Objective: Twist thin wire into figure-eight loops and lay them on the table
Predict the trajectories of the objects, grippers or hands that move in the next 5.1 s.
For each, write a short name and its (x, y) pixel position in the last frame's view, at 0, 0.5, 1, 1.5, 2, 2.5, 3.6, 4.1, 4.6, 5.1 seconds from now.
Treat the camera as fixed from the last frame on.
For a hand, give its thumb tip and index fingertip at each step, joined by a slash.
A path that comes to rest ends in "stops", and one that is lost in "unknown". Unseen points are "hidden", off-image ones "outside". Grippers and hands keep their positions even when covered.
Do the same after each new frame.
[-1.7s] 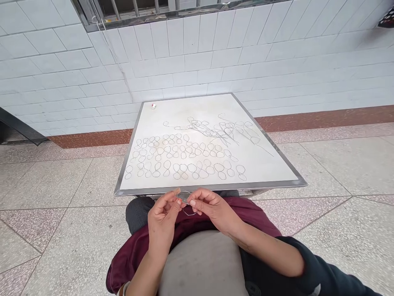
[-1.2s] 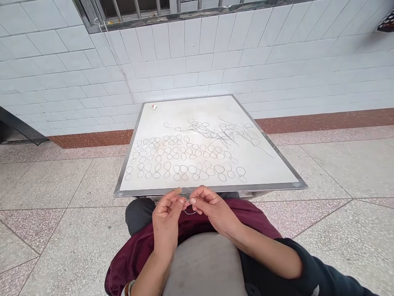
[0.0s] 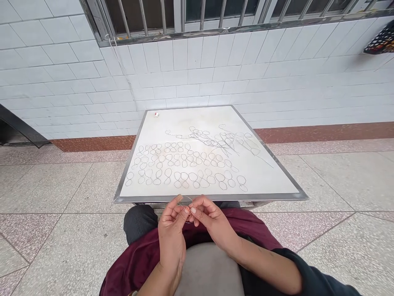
thin wire twisted into a figure-eight: (189, 211) (190, 217) (192, 225) (192, 222) (192, 219) (194, 223) (187, 219) stops
left hand: (187, 208)/(179, 197) (186, 212)/(181, 199) (192, 218)/(182, 200) (192, 216)/(184, 203) (192, 217)/(180, 200) (195, 224)/(188, 205) (186, 215)/(176, 200) stops
right hand: (192, 209)/(192, 211) (193, 207)/(189, 206) (195, 224)/(185, 207) (198, 215)/(188, 206) (198, 208)/(193, 203) (195, 209)/(192, 215) (195, 211)/(191, 207) (196, 215)/(190, 216) (197, 213)/(191, 216) (199, 214)/(189, 215)

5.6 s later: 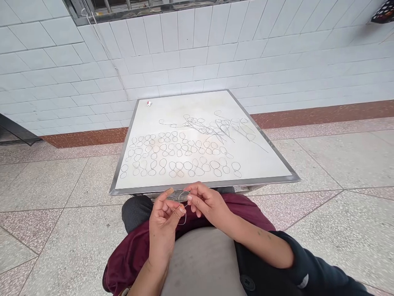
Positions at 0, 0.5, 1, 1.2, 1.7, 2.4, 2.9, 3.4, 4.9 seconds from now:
thin wire twisted into a figure-eight: (183, 208) (185, 207) (186, 205) (185, 203) (183, 205) (184, 202) (178, 200) stops
left hand: (182, 206)/(172, 191) (175, 203)/(175, 192) (184, 205)/(181, 194) (182, 204)/(177, 193) (181, 204)/(175, 191) (181, 202)/(173, 191) (176, 195)/(167, 188) stops
right hand: (188, 198)/(184, 193) (188, 194)/(187, 191) (188, 194)/(185, 190) (188, 195)/(186, 189) (183, 205)/(186, 204) (188, 196)/(189, 200) (183, 205)/(181, 201) (185, 205)/(180, 202) (188, 200)/(186, 199)

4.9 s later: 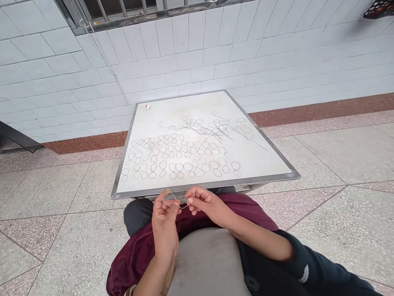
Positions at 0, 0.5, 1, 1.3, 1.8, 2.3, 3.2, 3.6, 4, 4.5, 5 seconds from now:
thin wire twisted into a figure-eight: (179, 201) (181, 201) (182, 199) (182, 200) (183, 203) (185, 202) (185, 204) (182, 201) (182, 200) (186, 201) (210, 178)
left hand: (176, 200)/(167, 191) (181, 200)/(173, 189) (179, 200)/(172, 188) (179, 200)/(172, 188) (178, 201)/(174, 191) (181, 202)/(176, 192) (180, 201)/(173, 193) (179, 202)/(173, 193) (180, 202)/(174, 192) (180, 198)/(170, 184) (191, 188)/(185, 179)
right hand: (188, 201)/(187, 200) (190, 197)/(189, 198) (190, 195)/(190, 195) (190, 196)/(190, 197) (189, 198)/(187, 203) (190, 198)/(188, 201) (192, 197)/(192, 199) (191, 197)/(192, 201) (190, 198)/(188, 201) (196, 199)/(192, 201) (220, 174)/(218, 175)

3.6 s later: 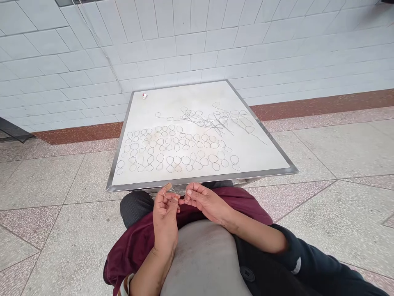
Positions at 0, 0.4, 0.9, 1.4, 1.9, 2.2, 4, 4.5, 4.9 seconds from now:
thin wire twisted into a figure-eight: (179, 195) (179, 194) (185, 195) (212, 172) (243, 155) (243, 157) (244, 160) stops
left hand: (176, 196)/(170, 187) (177, 196)/(171, 186) (177, 193)/(166, 178) (188, 182)/(183, 172) (174, 189)/(168, 183) (174, 190)/(169, 183) unknown
right hand: (189, 191)/(189, 195) (187, 192)/(185, 195) (193, 194)/(189, 195) (219, 168)/(216, 169) (247, 159)/(243, 162) (246, 161)/(243, 164) (260, 136)/(260, 135) (262, 140)/(262, 141) (256, 145)/(253, 152)

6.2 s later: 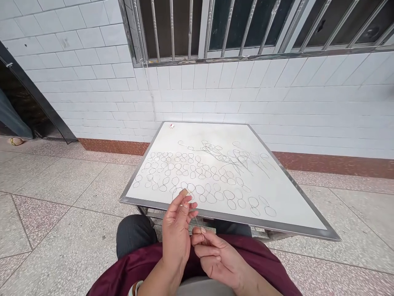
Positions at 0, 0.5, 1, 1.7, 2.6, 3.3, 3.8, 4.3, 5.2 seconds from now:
thin wire strand: (197, 221) (196, 227) (193, 230) (193, 230) (202, 235) (207, 244) (207, 249) (204, 244) (197, 236)
left hand: (186, 203)/(184, 193) (191, 208)/(187, 196) (189, 210)/(186, 199) (183, 211)/(176, 197) (193, 225)/(186, 203) (203, 247)/(200, 219) (205, 251)/(201, 221) (202, 245)/(200, 223) (193, 232)/(189, 213)
right hand: (203, 231)/(201, 233) (201, 234)/(198, 237) (197, 241)/(197, 241) (201, 243)/(195, 233) (219, 216)/(210, 204) (208, 232)/(196, 228) (205, 241)/(203, 243) (204, 238)/(197, 234) (200, 233)/(196, 223)

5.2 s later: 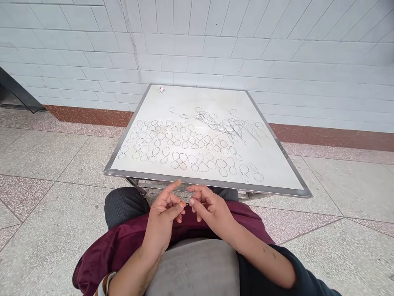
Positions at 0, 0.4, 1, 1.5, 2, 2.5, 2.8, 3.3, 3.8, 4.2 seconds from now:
left hand: (184, 201)/(180, 183) (183, 199)/(178, 182) (181, 199)/(178, 182) (182, 206)/(179, 177) (181, 202)/(184, 172) (183, 199)/(179, 183) (179, 197)/(174, 184) (184, 195)/(178, 181) stops
right hand: (191, 201)/(187, 192) (190, 200)/(187, 193) (192, 198)/(185, 195) (186, 203)/(182, 204) (186, 201)/(187, 205) (193, 191)/(195, 194) (193, 192)/(194, 195) (192, 193)/(192, 197) stops

